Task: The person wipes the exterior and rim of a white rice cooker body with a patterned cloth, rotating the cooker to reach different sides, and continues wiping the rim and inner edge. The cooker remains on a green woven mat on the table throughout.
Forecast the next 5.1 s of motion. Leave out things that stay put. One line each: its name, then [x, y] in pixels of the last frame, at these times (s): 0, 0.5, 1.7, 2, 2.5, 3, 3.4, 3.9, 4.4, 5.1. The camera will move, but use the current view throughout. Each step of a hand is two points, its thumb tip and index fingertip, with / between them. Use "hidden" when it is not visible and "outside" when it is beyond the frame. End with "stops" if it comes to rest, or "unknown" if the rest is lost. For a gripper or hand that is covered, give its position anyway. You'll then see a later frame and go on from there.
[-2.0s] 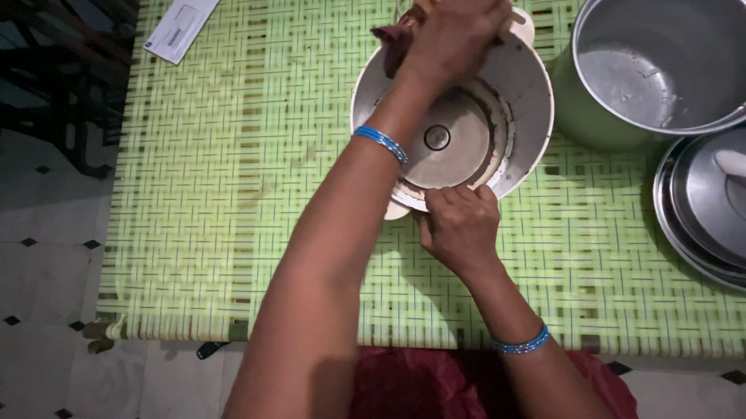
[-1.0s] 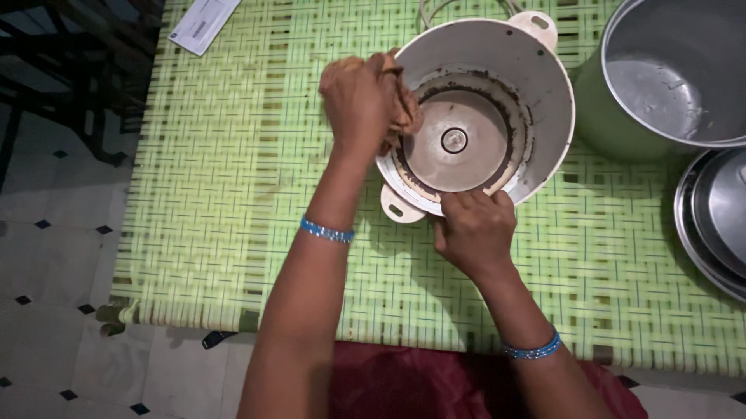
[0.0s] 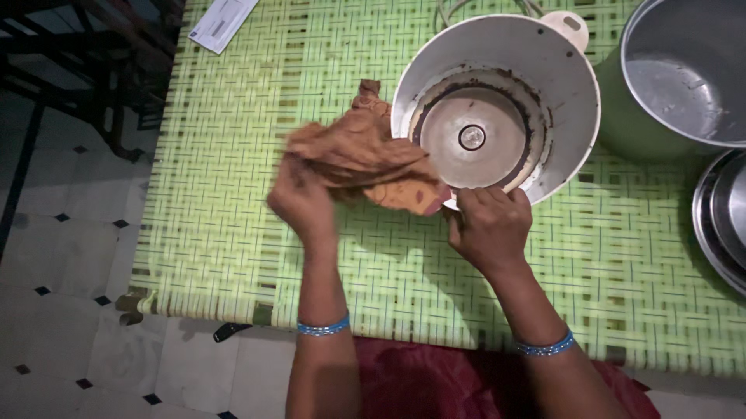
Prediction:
brown patterned cloth: [364, 157] [329, 178] [348, 187] stops
left hand: [305, 160]/[302, 146] [304, 179]/[302, 154] [443, 213]/[412, 177] [431, 208]/[416, 183] [440, 205]/[413, 183] [428, 199]/[414, 189] [417, 188]/[406, 184] [409, 179]/[401, 189] [391, 192]/[390, 195] [400, 201]/[410, 175]

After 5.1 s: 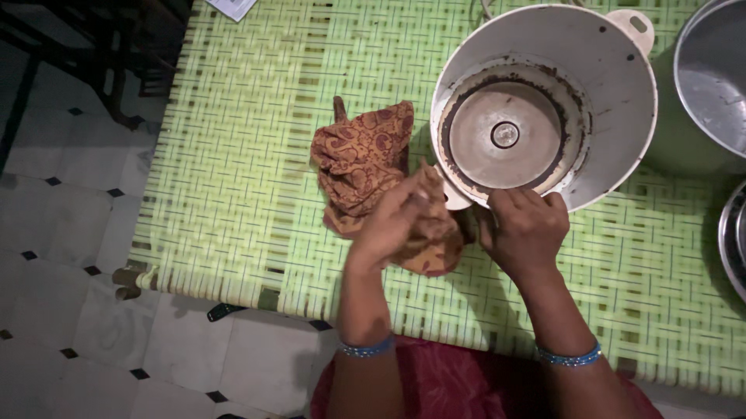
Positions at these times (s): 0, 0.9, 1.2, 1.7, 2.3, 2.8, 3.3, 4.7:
white rice cooker body: [543, 109] [544, 108] [544, 110] [545, 109] [542, 109] [543, 109] [542, 109] [553, 120]
brown patterned cloth: [375, 180] [378, 178] [380, 179] [382, 185] [379, 183] [385, 184] [369, 169] [387, 141]
left hand: [427, 194]/[436, 169] [449, 183]/[442, 181] [429, 169]/[435, 177] [415, 181]/[433, 180] [420, 198]/[415, 189] [448, 187]/[452, 184] [408, 160]/[410, 136] [450, 112]/[441, 77]
right hand: [482, 208]/[496, 208] [483, 205]/[500, 210] [480, 204]/[495, 210] [480, 203]/[500, 211] [477, 206]/[499, 210] [479, 201]/[500, 210] [487, 214]/[502, 208] [498, 226]/[504, 213]

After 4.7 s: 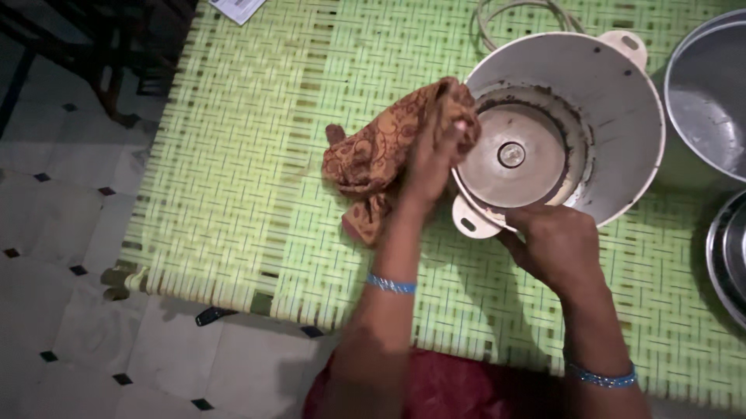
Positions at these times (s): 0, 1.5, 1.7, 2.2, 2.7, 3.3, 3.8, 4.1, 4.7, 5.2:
brown patterned cloth: [394, 145] [393, 124] [391, 128] [392, 142] [395, 149] [414, 174] [540, 206] [576, 215] [573, 205] [568, 246]
left hand: [458, 120]/[449, 86] [446, 77]/[460, 78] [439, 92]/[426, 90] [438, 147]/[440, 138] [406, 160]/[395, 148] [491, 202]/[497, 182] [500, 169]/[494, 158] [455, 159]/[449, 136] [500, 263]/[516, 254] [482, 172]/[427, 116]
right hand: [500, 234]/[507, 222] [499, 238]/[516, 231] [499, 239]/[516, 231] [497, 238]/[510, 229] [492, 240]/[504, 214] [481, 229]/[519, 199] [660, 189]/[701, 183] [724, 189]/outside [667, 218]/[726, 188] [707, 208]/outside

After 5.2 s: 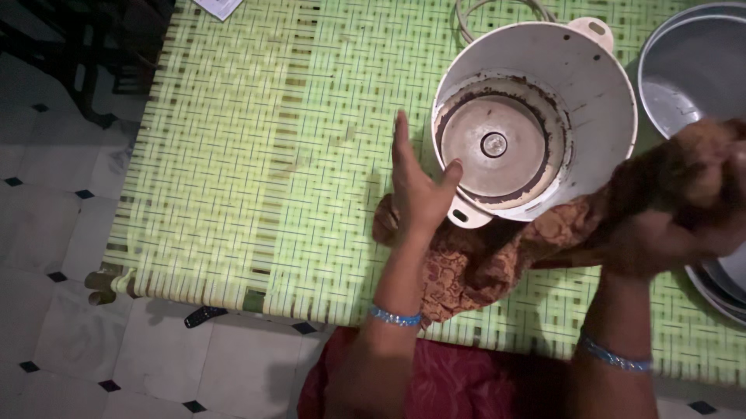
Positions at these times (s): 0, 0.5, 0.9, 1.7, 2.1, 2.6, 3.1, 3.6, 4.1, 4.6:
white rice cooker body: [534, 121] [511, 110] [450, 105] [447, 108] [448, 110] [451, 108] stops
brown patterned cloth: [545, 233] [503, 244] [491, 241] [482, 237] [484, 237] [484, 236] [491, 241] [495, 227] [516, 217] [506, 218]
left hand: [463, 163]/[408, 108] [439, 168]/[402, 117] [380, 155]/[345, 111] [388, 156]/[329, 118] [383, 168]/[336, 112] [377, 160]/[346, 108] stops
right hand: [671, 191]/[707, 160] [585, 161]/[628, 124] [537, 166]/[557, 131] [487, 194]/[478, 181] [491, 190]/[480, 179] [488, 183]/[488, 183] [508, 155]/[519, 152] [531, 105]/[535, 97] [589, 40]/[596, 4] [522, 17]/[518, 7]

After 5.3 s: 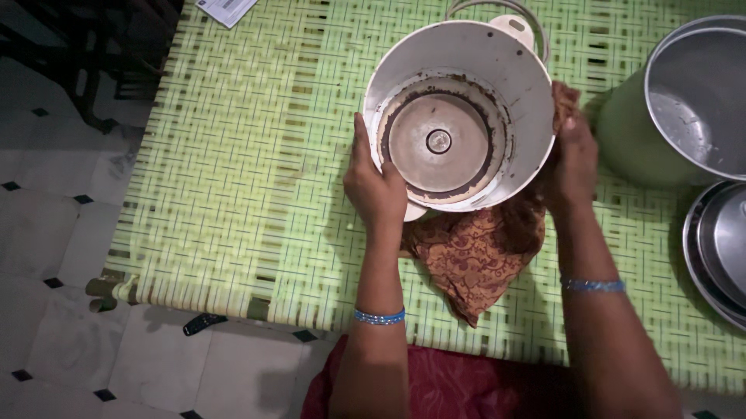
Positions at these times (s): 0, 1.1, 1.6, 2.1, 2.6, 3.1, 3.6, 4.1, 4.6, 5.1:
white rice cooker body: [458, 115] [457, 107] [455, 108] [462, 109] [457, 108] [460, 110] [455, 109] [461, 109] [465, 108] [404, 98]
brown patterned cloth: [495, 235] [496, 231] [485, 236] [497, 239] [524, 228] [548, 228] [559, 225] [554, 223] [565, 224] [542, 228]
left hand: [380, 165]/[354, 113] [382, 157]/[351, 108] [382, 158]/[349, 108] [387, 159]/[355, 108] [379, 162]/[350, 109] [380, 161]/[353, 106] [375, 162]/[349, 108] [382, 157]/[358, 108] [512, 186]/[510, 187] [398, 145]/[387, 151]
right hand: [573, 119]/[559, 95] [560, 186]/[568, 180] [507, 200]/[528, 190] [438, 237]/[444, 208] [566, 182]/[584, 169] [538, 194]/[556, 173] [510, 205]/[526, 177] [485, 218]/[489, 189] [514, 200]/[526, 187] [554, 189]/[565, 170]

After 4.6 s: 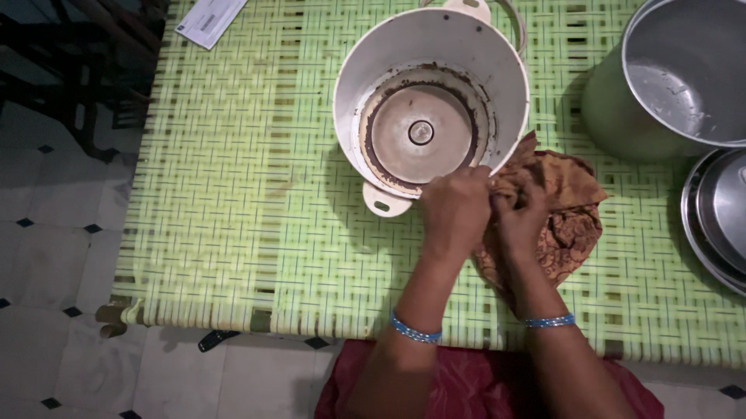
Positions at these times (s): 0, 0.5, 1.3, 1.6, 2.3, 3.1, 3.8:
white rice cooker body: [431, 106] [366, 104] [347, 114] [346, 113] [344, 115] [344, 117] [350, 118]
brown patterned cloth: [550, 209] [525, 217] [514, 218] [514, 220] [506, 230] [481, 212] [475, 186]
left hand: [487, 178]/[486, 180] [367, 151]/[357, 157] [353, 147]/[335, 173] [353, 147]/[335, 170] [339, 148]/[327, 175] [340, 153]/[325, 187] [345, 158]/[321, 192]
right hand: [497, 191]/[508, 176] [532, 176]/[541, 156] [452, 190]/[442, 162] [445, 189]/[431, 168] [462, 189]/[445, 171] [421, 145]/[405, 136] [442, 48]/[441, 14]

